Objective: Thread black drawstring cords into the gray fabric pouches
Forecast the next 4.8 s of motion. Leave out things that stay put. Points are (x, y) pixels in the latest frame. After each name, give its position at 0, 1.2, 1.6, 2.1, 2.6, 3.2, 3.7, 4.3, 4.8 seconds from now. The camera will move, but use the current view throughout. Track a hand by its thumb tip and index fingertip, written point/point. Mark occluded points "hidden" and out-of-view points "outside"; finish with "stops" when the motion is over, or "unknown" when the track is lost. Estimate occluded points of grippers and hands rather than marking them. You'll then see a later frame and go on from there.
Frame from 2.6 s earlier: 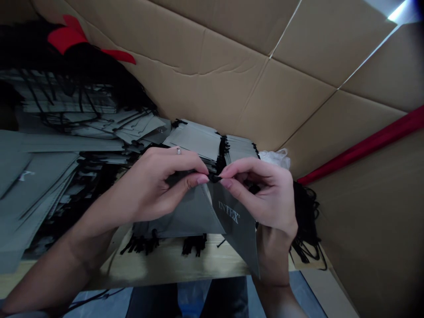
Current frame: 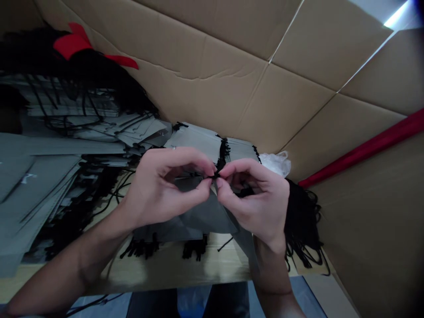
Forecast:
gray INTEX drawstring pouch: (241, 234) (243, 234) (246, 243) (242, 234) (239, 227) (251, 228) stops
gray INTEX drawstring pouch: (202, 215) (201, 221) (215, 216) (201, 216) (192, 222) (208, 213) (204, 215) (203, 214) (209, 214)
left hand: (210, 179)/(214, 179) (209, 177)/(210, 180) (216, 174)/(217, 182) (209, 183)/(213, 194) (212, 180)/(211, 188) (213, 180)/(210, 184) (215, 180)/(212, 188) (215, 182)/(212, 188) (213, 191)/(216, 185)
right hand: (220, 180)/(220, 179) (220, 176)/(222, 176) (226, 172)/(230, 166) (214, 194)/(219, 191) (213, 187)/(221, 186) (220, 182)/(225, 178) (223, 179)/(227, 181) (218, 186)/(224, 179) (221, 179)/(227, 183)

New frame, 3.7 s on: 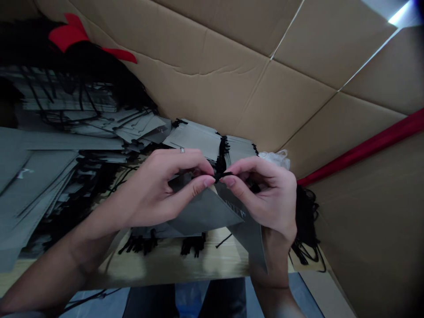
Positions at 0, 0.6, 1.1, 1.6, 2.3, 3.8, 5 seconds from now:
gray INTEX drawstring pouch: (248, 226) (250, 228) (249, 226) (244, 226) (248, 222) (252, 235) (241, 229)
gray INTEX drawstring pouch: (202, 212) (201, 211) (207, 211) (206, 212) (205, 207) (213, 218) (169, 253)
left hand: (214, 178)/(210, 185) (213, 179)/(210, 185) (211, 188)/(215, 182) (213, 180)/(218, 187) (210, 173)/(215, 177) (219, 182)/(219, 181) (214, 182)/(208, 199)
right hand: (222, 176)/(225, 179) (216, 183)/(222, 177) (220, 176)/(225, 180) (221, 182)/(224, 181) (224, 176)/(225, 177) (219, 179)/(224, 181) (211, 187)/(218, 185)

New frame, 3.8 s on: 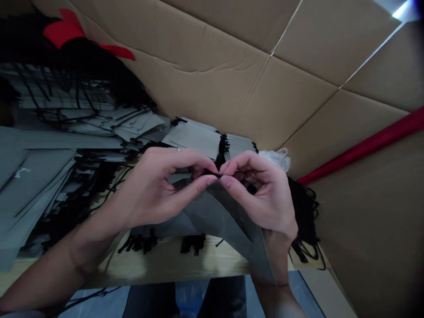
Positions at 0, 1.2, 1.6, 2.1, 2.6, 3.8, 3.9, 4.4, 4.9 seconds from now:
gray INTEX drawstring pouch: (252, 234) (240, 227) (238, 226) (251, 232) (251, 238) (239, 218) (240, 217) (236, 225) (231, 214)
gray INTEX drawstring pouch: (212, 216) (168, 252) (145, 249) (153, 250) (150, 253) (138, 250) (141, 250) (144, 251) (200, 246)
left hand: (218, 180)/(218, 179) (214, 180)/(207, 197) (208, 184)/(195, 205) (208, 174)/(190, 194) (205, 178)/(189, 201) (204, 171)/(184, 198) (203, 170)/(185, 197) (207, 178)/(195, 194) (221, 176)/(219, 169)
right hand: (218, 177)/(223, 179) (210, 185)/(217, 184) (208, 204)/(222, 188) (220, 179)/(216, 191) (201, 209)/(209, 180) (216, 182)/(225, 176) (218, 177)/(222, 173) (226, 169)/(224, 175) (277, 173)/(231, 143)

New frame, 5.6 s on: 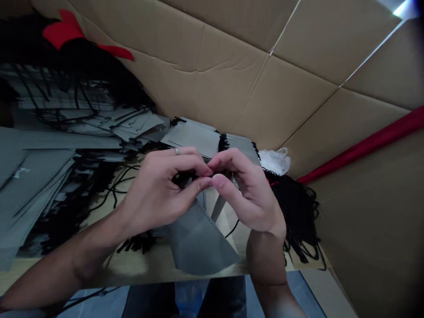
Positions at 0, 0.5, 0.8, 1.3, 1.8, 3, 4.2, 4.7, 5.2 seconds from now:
gray INTEX drawstring pouch: (219, 208) (209, 231) (196, 207) (205, 212) (219, 217) (224, 211) (230, 227) (221, 228) (219, 226)
gray INTEX drawstring pouch: (199, 238) (156, 248) (140, 242) (163, 244) (173, 234) (182, 228) (185, 226) (195, 231) (188, 238)
left hand: (212, 174)/(206, 183) (222, 159)/(206, 167) (224, 159)/(196, 154) (226, 176)/(215, 170) (215, 167)/(216, 166) (215, 170)/(226, 171) (216, 173)/(224, 174) (213, 176)/(213, 181) (212, 184)/(207, 193)
right hand: (205, 186)/(207, 172) (205, 187)/(212, 183) (194, 187)/(207, 180) (215, 172)/(229, 171) (226, 176)/(228, 176) (225, 174)/(228, 174) (213, 193)/(228, 171) (213, 177)/(216, 175) (206, 185)/(209, 183)

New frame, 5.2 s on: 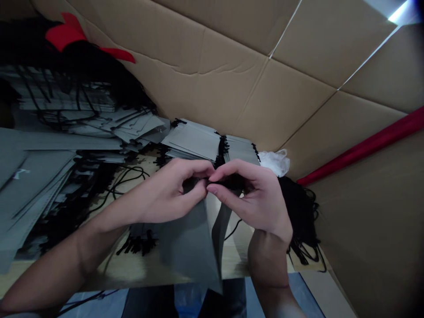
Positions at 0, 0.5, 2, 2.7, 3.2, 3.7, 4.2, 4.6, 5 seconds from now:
gray INTEX drawstring pouch: (221, 228) (232, 245) (235, 225) (233, 217) (251, 224) (226, 216) (233, 224) (232, 216) (231, 223)
gray INTEX drawstring pouch: (189, 240) (149, 250) (190, 213) (193, 163) (195, 137) (193, 163) (180, 221) (190, 211) (199, 208)
left hand: (213, 186)/(208, 195) (210, 182)/(197, 209) (196, 168)/(186, 178) unknown
right hand: (207, 187)/(210, 185) (214, 191)/(218, 185) (214, 175)/(218, 160) (217, 172)/(219, 168) (228, 183)/(221, 167) (221, 165)/(222, 175) (215, 180)/(217, 160) (222, 171)/(226, 168) (223, 176)/(221, 175)

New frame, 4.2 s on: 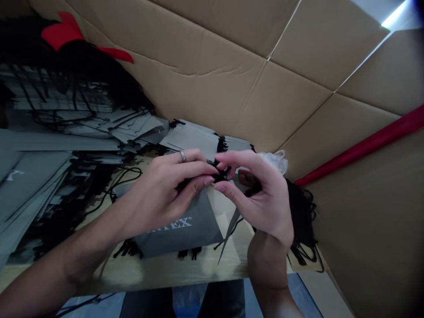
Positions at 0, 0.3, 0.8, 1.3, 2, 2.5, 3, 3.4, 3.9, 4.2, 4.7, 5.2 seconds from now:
gray INTEX drawstring pouch: (232, 225) (231, 217) (230, 224) (242, 233) (244, 233) (239, 236) (233, 231) (239, 234) (236, 233) (229, 225) (230, 214) (243, 229)
gray INTEX drawstring pouch: (179, 223) (189, 213) (198, 209) (193, 210) (200, 203) (190, 230) (196, 222) (192, 226) (201, 223) (191, 229) (190, 214) (206, 205)
left hand: (211, 175)/(220, 179) (213, 172)/(217, 178) (215, 171)/(219, 175) (208, 188)/(214, 190) (208, 192)/(210, 197) (205, 192)/(208, 198) (203, 190)/(206, 194) (208, 186)/(210, 189) (211, 186)/(209, 195) (211, 186)/(210, 188) (220, 186)/(224, 172) (222, 182)/(226, 173)
right hand: (214, 181)/(217, 162) (221, 172)/(225, 170) (223, 178)/(220, 176) (220, 189)/(218, 186) (220, 192)/(218, 192) (220, 193)/(218, 194) (220, 191)/(218, 197) (220, 189)/(221, 190) (224, 188)/(221, 189) (226, 186)/(225, 190) (227, 179)/(227, 186) (222, 178)/(224, 181)

